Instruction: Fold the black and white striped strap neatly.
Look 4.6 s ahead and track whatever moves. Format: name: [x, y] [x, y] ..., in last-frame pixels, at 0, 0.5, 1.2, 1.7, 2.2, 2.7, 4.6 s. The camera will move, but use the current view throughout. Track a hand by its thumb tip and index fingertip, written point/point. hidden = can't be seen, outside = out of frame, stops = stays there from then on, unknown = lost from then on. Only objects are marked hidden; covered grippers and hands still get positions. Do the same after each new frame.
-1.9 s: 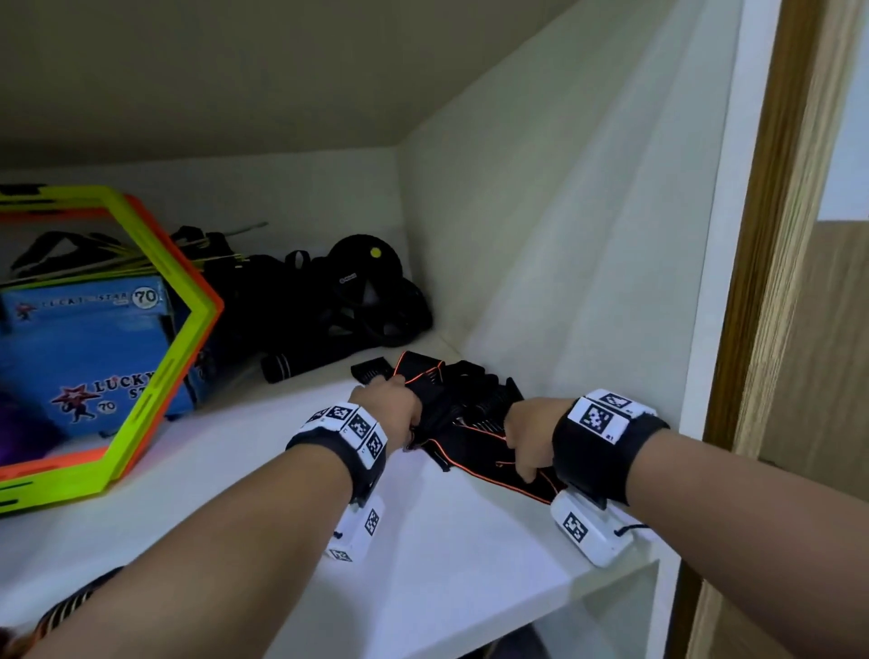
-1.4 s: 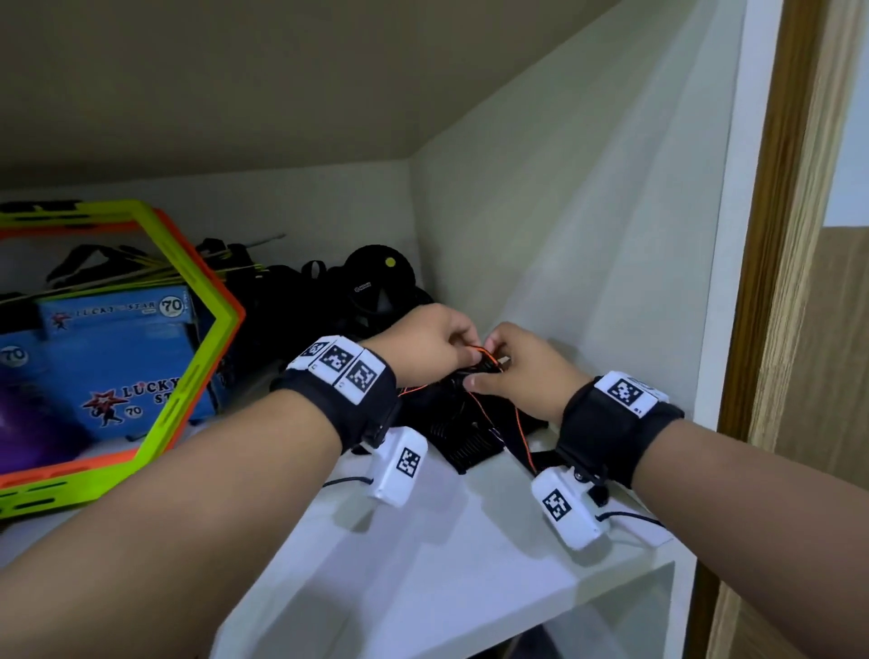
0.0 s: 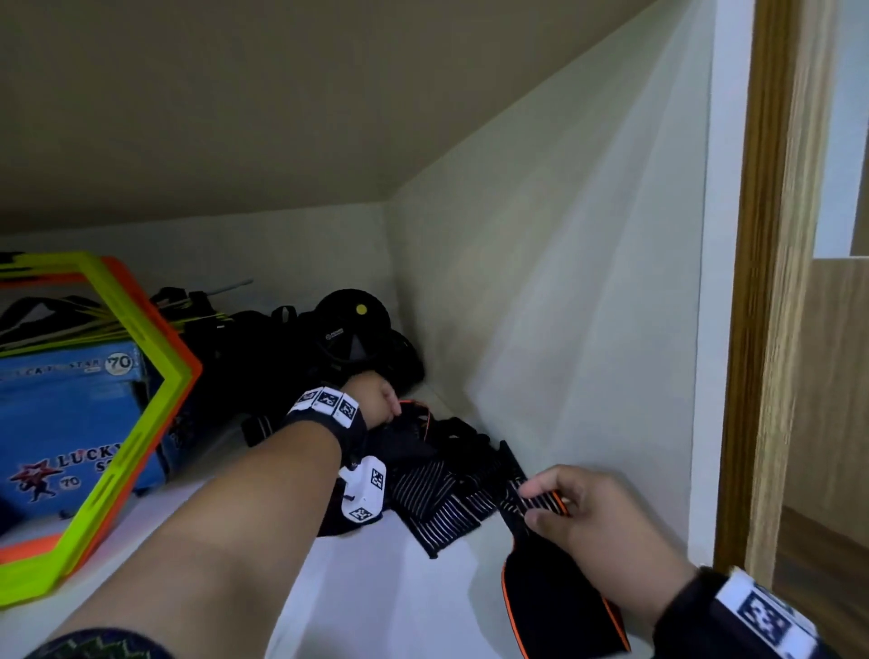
black strap with orange edges: [543, 577] [387, 464] [302, 481] [283, 493] [257, 511] [243, 528] [302, 656]
left hand: [385, 418]/[395, 418] [345, 325]/[362, 312] [272, 371]/[261, 337] [238, 378]/[231, 335] [247, 409]/[240, 338] [210, 418]/[198, 369] [253, 527]/[265, 513]
right hand: [529, 516]/[522, 501] [438, 401]/[433, 402] [313, 358]/[304, 332] [283, 370]/[270, 351] [269, 395]/[267, 376] [295, 414]/[251, 385] outside

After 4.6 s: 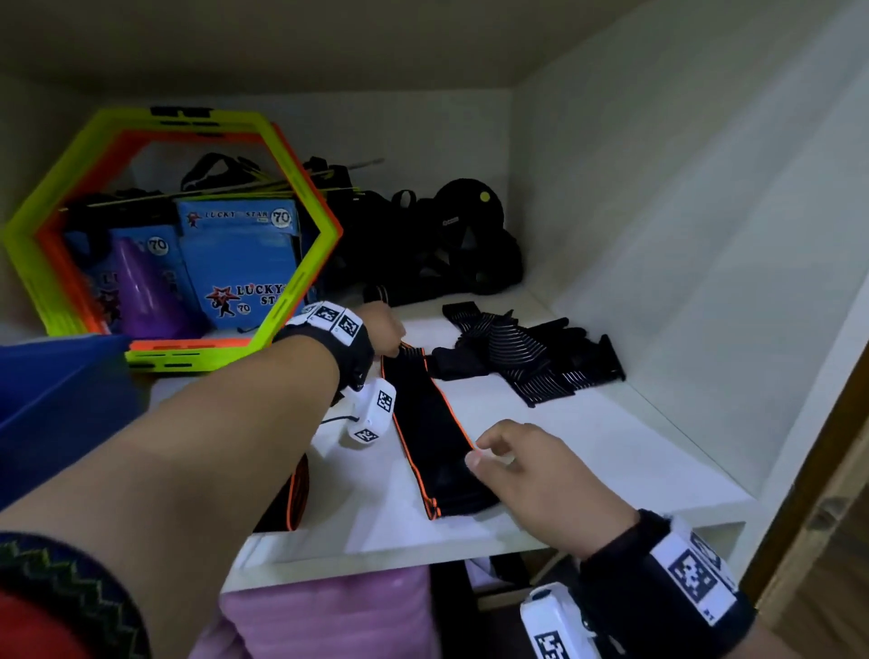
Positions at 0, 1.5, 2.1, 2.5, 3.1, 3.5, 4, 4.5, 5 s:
black strap with orange edges: [434, 435] [441, 434] [435, 436] [435, 437] [439, 448] [435, 446] [435, 436] [446, 450] [447, 447]
left hand: [394, 350]/[400, 345] [422, 476]/[388, 537] [414, 494]/[418, 480] [416, 514]/[414, 485] [401, 474]/[390, 527] [411, 489]/[420, 476] [417, 490]/[409, 482] [412, 461]/[391, 522] [406, 486]/[419, 441]
right hand: [468, 453]/[473, 446] [476, 479]/[518, 510] [460, 492]/[462, 483] [464, 502]/[476, 497] [468, 472]/[523, 516] [467, 476]/[462, 476] [468, 481]/[481, 490] [479, 456]/[511, 508] [463, 472]/[467, 454]

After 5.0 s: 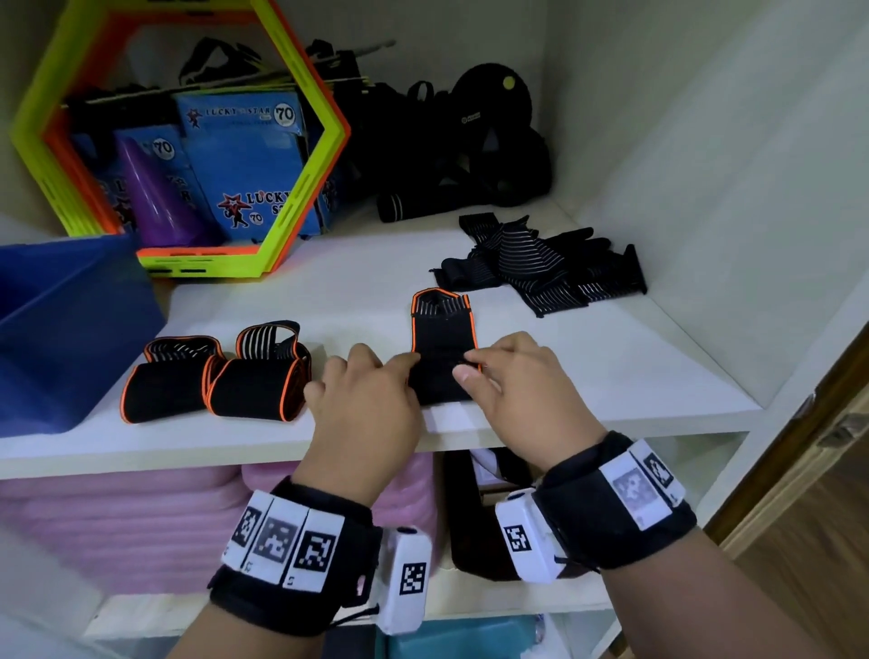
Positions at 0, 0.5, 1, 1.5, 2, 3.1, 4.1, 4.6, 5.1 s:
black strap with orange edges: [444, 349] [443, 342] [450, 356] [451, 361] [397, 374] [314, 383] hidden hidden hidden
black and white striped strap: [527, 258] [527, 258] [527, 258] [527, 258] [527, 258] [527, 258] [525, 255] [513, 259] [501, 184]
rolled black and orange strap: [167, 385] [167, 385] [167, 385] [167, 385] [148, 387] [118, 375] hidden hidden hidden
rolled black and orange strap with loop: [258, 382] [258, 382] [258, 382] [258, 382] [269, 378] [222, 375] hidden hidden hidden
left hand: [402, 383]/[417, 343] [415, 381]/[409, 367] [411, 348]/[398, 401] [411, 365]/[414, 389] [235, 369]/[257, 348] [225, 381]/[232, 372] [438, 284]/[455, 272] [453, 276]/[469, 269] [453, 43]/[465, 44]
right hand: [457, 372]/[465, 357] [469, 383]/[480, 379] [486, 351]/[499, 391] [481, 366]/[476, 366] [422, 376]/[414, 343] [328, 373]/[332, 336] [563, 318]/[554, 305] [539, 294]/[539, 290] [564, 71]/[534, 72]

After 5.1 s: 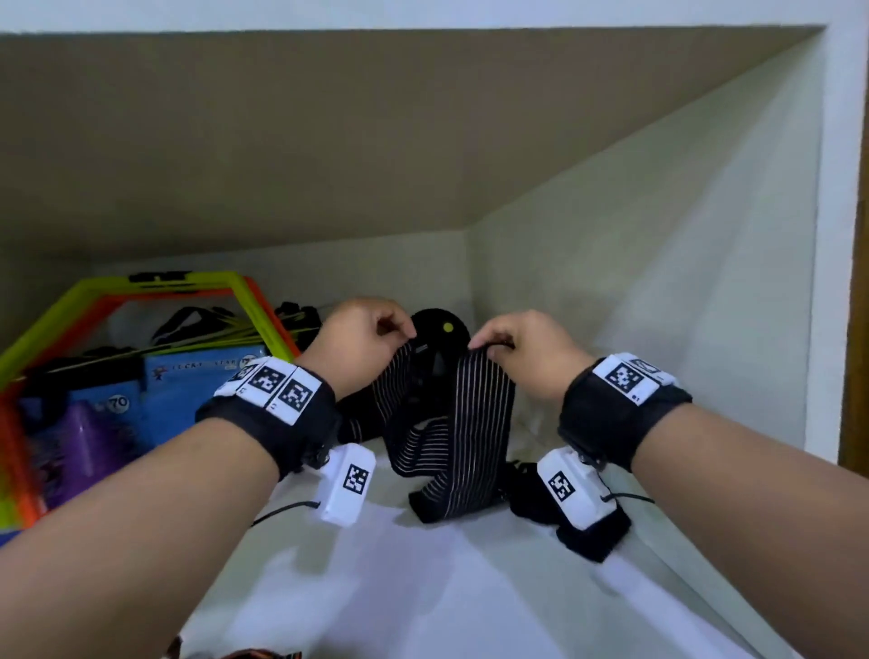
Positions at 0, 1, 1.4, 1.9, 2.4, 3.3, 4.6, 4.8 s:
black and white striped strap: [455, 435] [461, 477] [459, 482] [456, 460] [464, 427] [400, 399] [435, 612] [429, 598]
tangled black strap: [563, 514] [563, 514] [563, 514] [563, 514] [563, 514] [509, 525] [527, 509] [527, 509]
left hand: [401, 336]/[411, 339] [440, 329]/[467, 324] [436, 356]/[449, 322] [435, 332]/[433, 300] [451, 374]/[476, 329] [367, 317]/[377, 264] [373, 431]/[369, 441] [373, 447]/[367, 454]
right hand: [493, 350]/[469, 352] [441, 347]/[461, 329] [452, 333]/[482, 328] [464, 360]/[467, 334] [480, 304]/[494, 291] [511, 579]/[526, 545] outside/[454, 647] outside/[466, 643]

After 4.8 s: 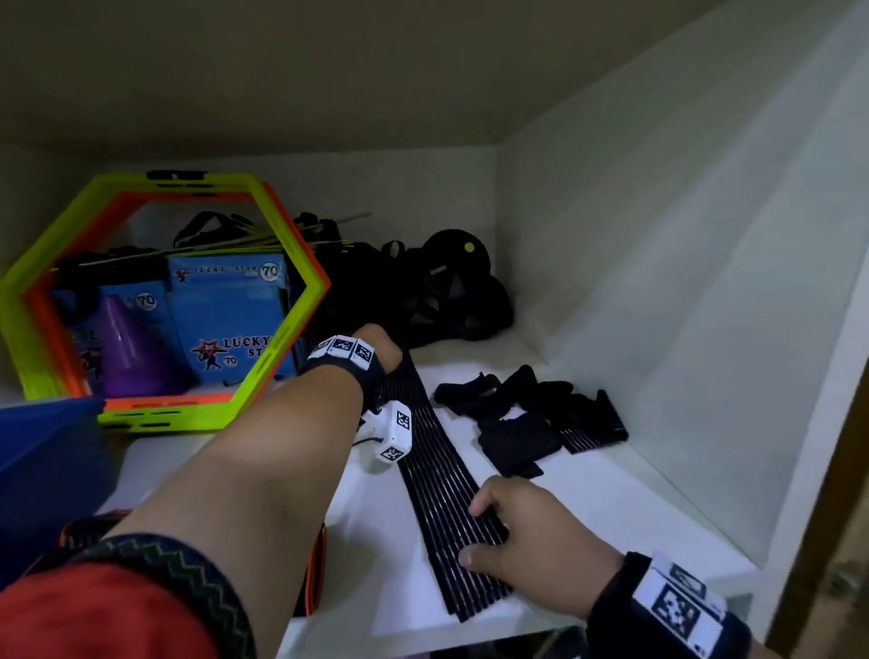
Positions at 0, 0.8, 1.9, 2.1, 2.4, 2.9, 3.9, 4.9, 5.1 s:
black and white striped strap: [437, 482] [399, 524] [439, 529] [446, 525] [446, 530] [448, 528] [443, 533] [453, 544] [453, 548]
left hand: [390, 354]/[384, 361] [445, 594]/[438, 549] [405, 582]/[410, 590] [407, 568]/[413, 580] [417, 573]/[410, 548] [440, 641]/[427, 576] [425, 571]/[416, 554] [419, 564]/[408, 569] [419, 569]/[419, 554]
right hand: [458, 554]/[471, 514] [478, 650]/[463, 571] [490, 584]/[499, 614] [483, 571]/[505, 617] [479, 567]/[503, 585] [482, 622]/[473, 560] [488, 563]/[477, 528] [481, 543]/[505, 546] [478, 561]/[485, 545]

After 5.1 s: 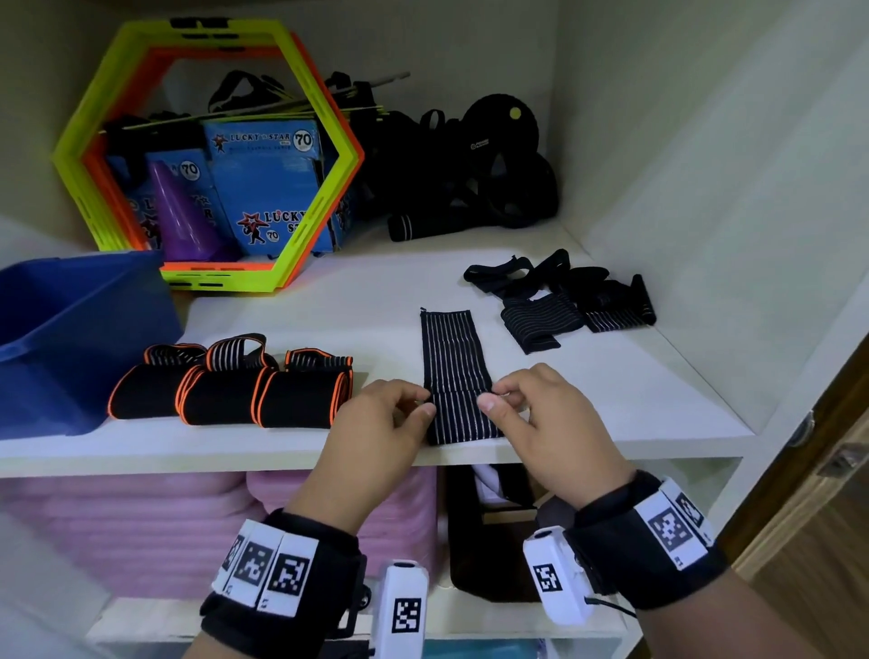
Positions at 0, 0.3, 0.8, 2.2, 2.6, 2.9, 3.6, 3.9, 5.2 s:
black and white striped strap: [456, 376] [456, 377] [472, 392] [466, 394] [435, 393] [376, 341] [229, 333] [252, 329] [252, 329]
rolled black and orange strap: [147, 387] [147, 387] [147, 387] [147, 387] [169, 381] [145, 374] [140, 370] [147, 394] hidden
tangled black strap: [559, 299] [559, 299] [559, 299] [559, 299] [559, 299] [559, 299] [559, 299] [559, 299] [536, 312]
left hand: [431, 403]/[432, 394] [423, 432]/[435, 399] [433, 396]/[407, 445] [448, 387]/[426, 432] [197, 368]/[207, 354] [157, 408]/[169, 402] [149, 403]/[175, 383] [195, 309]/[204, 322] [481, 280]/[478, 279]
right hand: [482, 399]/[492, 392] [488, 435]/[492, 393] [491, 383]/[534, 426] [494, 393]/[502, 370] [467, 395]/[469, 399] [382, 349]/[394, 333] [256, 313]/[231, 317] [376, 262]/[363, 271] [583, 318]/[593, 303]

